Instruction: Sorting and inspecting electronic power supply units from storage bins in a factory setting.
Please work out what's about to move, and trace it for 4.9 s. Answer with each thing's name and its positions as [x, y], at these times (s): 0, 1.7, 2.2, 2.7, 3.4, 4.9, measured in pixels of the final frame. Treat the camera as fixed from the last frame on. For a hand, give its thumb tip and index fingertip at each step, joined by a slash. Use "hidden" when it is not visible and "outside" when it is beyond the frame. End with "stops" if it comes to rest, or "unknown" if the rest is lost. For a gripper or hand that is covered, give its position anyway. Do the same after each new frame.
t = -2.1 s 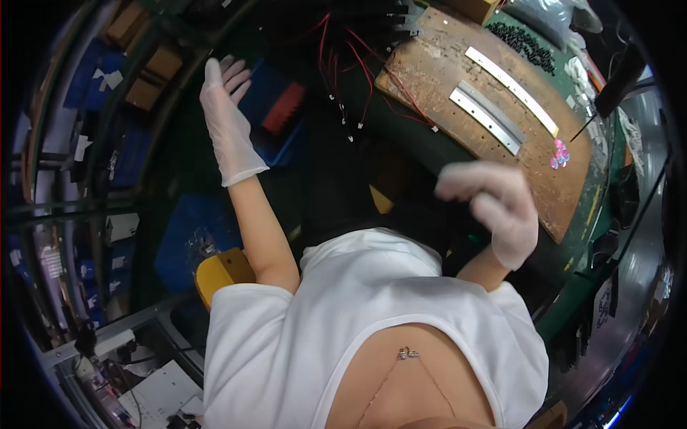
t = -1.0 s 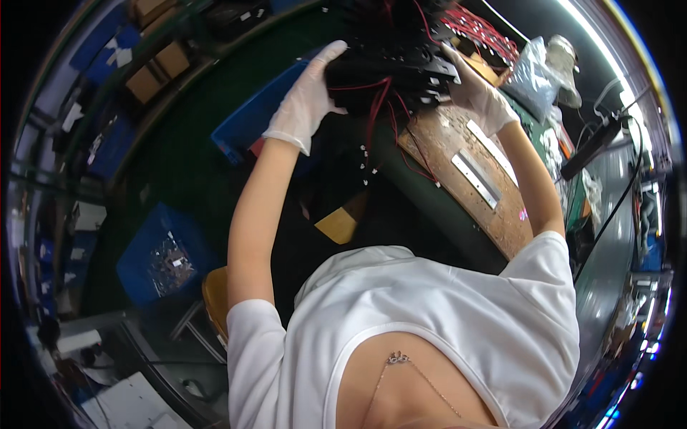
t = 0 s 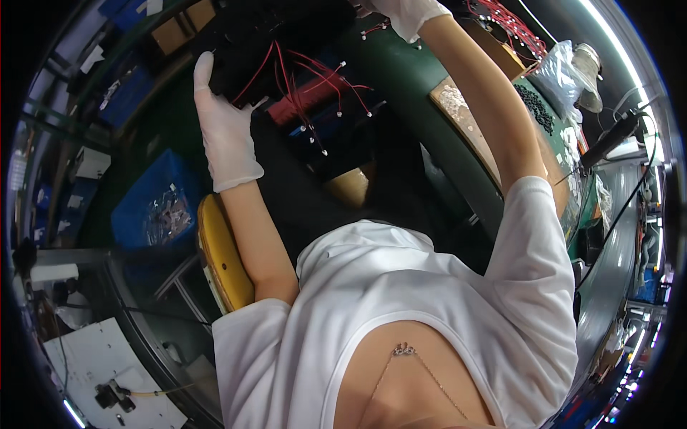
stack of black fan panels with red wires: [279, 43] [281, 66] [299, 109] [307, 121] [279, 110] [279, 110]
black dual-fan panel with red wires: hidden hidden [305, 109] [313, 125] [307, 105] [272, 112]
left hand: [205, 53]/[225, 47] [252, 74]/[257, 74] [282, 109]/[282, 122] [304, 138]/[276, 129] [292, 113]/[290, 110] [244, 107]/[235, 107]
right hand: outside [323, 72]/[324, 66] [321, 92]/[322, 97] [319, 107]/[318, 110] [325, 70]/[312, 82] [270, 97]/[275, 107]

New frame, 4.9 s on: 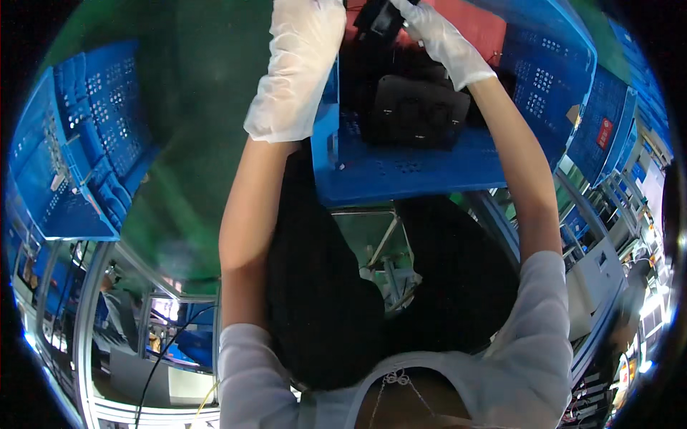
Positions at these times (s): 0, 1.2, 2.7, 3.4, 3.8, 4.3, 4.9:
black dual-fan panel with red wires: [376, 19] outside [261, 25] [355, 17] [346, 16] [357, 6] [339, 5]
left hand: outside outside [210, 27]/[190, 23] outside outside outside outside
right hand: outside/[389, 8] [325, 28]/[333, 24] [277, 42]/[270, 26] [330, 21]/[345, 7] [345, 15]/[347, 14] [356, 11]/[358, 11] [343, 13]/[348, 11]

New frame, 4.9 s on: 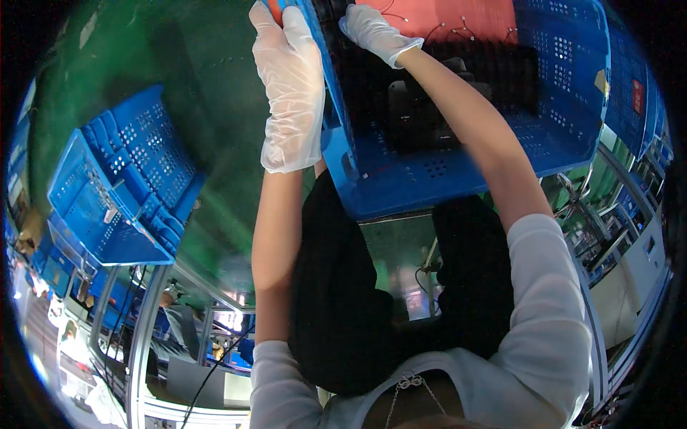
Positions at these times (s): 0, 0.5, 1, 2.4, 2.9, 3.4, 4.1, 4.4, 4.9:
black dual-fan panel with red wires: [333, 21] [328, 25] [357, 18] [337, 18] [338, 33] [338, 33] [338, 33] [338, 33] hidden
black dual-fan panel with red wires: [425, 116] [425, 116] [425, 116] [425, 116] [425, 116] [425, 116] [425, 116] [425, 116] [445, 86]
left hand: [287, 4]/outside [284, 7]/[266, 1] outside [272, 16]/[252, 12] [266, 23]/[256, 19] [280, 11]/[271, 13] outside outside [470, 102]/[441, 59]
right hand: [353, 20]/[358, 18] [364, 15]/[366, 14] [370, 20]/[373, 21] [331, 35]/[333, 35] [332, 41]/[343, 42] [409, 6]/[417, 4] [402, 19]/[407, 16] [441, 66]/[433, 59] [476, 104]/[476, 90]

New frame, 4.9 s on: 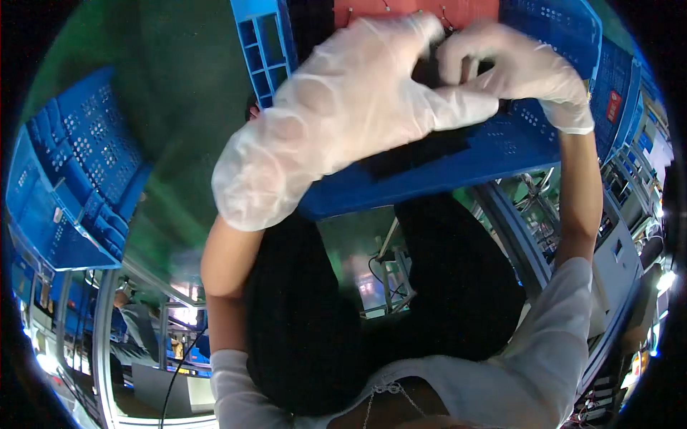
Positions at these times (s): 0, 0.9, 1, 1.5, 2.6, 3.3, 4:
black dual-fan panel with red wires: [432, 73] [383, 16] [393, 16] [446, 20] [336, 27] [331, 9] outside
left hand: [459, 94]/[430, 43] outside outside [451, 62]/outside outside outside outside
right hand: [457, 97]/[460, 82] outside outside outside [369, 7]/outside [364, 5]/outside [322, 6]/[336, 3]

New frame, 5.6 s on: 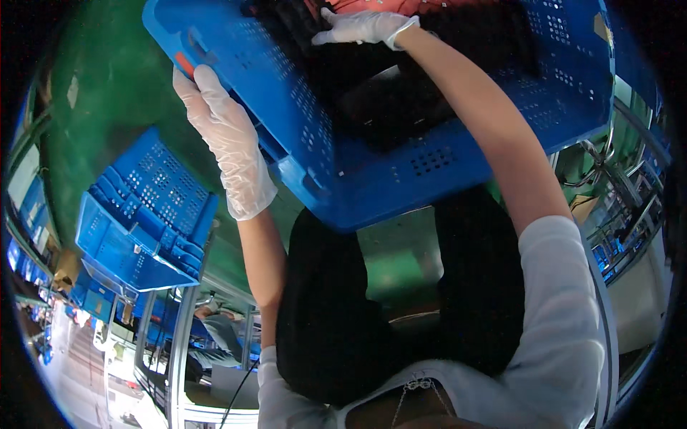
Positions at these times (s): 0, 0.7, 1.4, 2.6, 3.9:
black dual-fan panel with red wires: [301, 24] [301, 39] [301, 39] hidden hidden
black dual-fan panel with red wires: [394, 105] [394, 105] [416, 85] [399, 16] [366, 14]
left hand: [199, 63]/[186, 52] [207, 56]/[185, 48] [377, 77]/[375, 65] [284, 48]/[199, 35] [253, 53]/[159, 36]
right hand: [318, 36]/[331, 12] [420, 79]/[406, 63] outside outside outside

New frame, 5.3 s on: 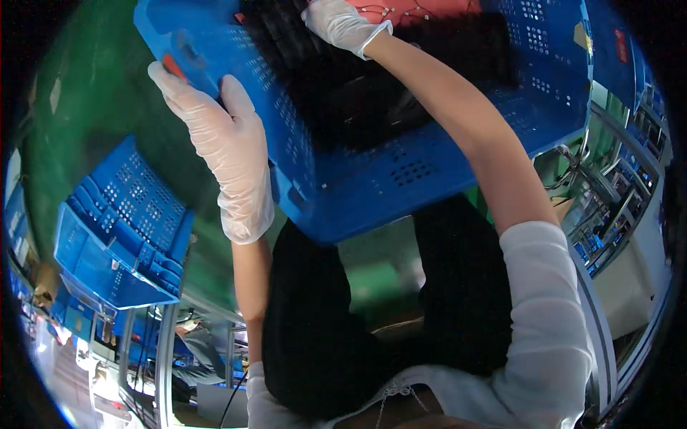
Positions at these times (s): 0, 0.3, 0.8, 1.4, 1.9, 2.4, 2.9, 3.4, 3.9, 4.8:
black dual-fan panel with red wires: [294, 30] [297, 34] [294, 38] [306, 50] [306, 50] hidden hidden hidden hidden hidden
black dual-fan panel with red wires: [378, 105] [378, 105] [378, 105] [378, 105] [378, 105] [391, 102] [400, 88] [335, 61] [372, 40] [335, 42]
left hand: [230, 78]/[156, 64] [234, 67]/[158, 61] [231, 69]/[156, 56] [236, 65]/[170, 46] [227, 75]/[154, 33] [354, 97]/[351, 41] [363, 98]/[351, 71] [337, 72]/[323, 48] [253, 68]/[171, 45] [237, 79]/[152, 51]
right hand: [317, 17]/[321, 14] [314, 14]/[316, 11] [318, 13]/[316, 11] [396, 2]/outside [396, 70]/[395, 57] [419, 87]/[412, 71] [443, 65]/[412, 32] [394, 36]/[388, 88] outside [375, 12]/[354, 0]

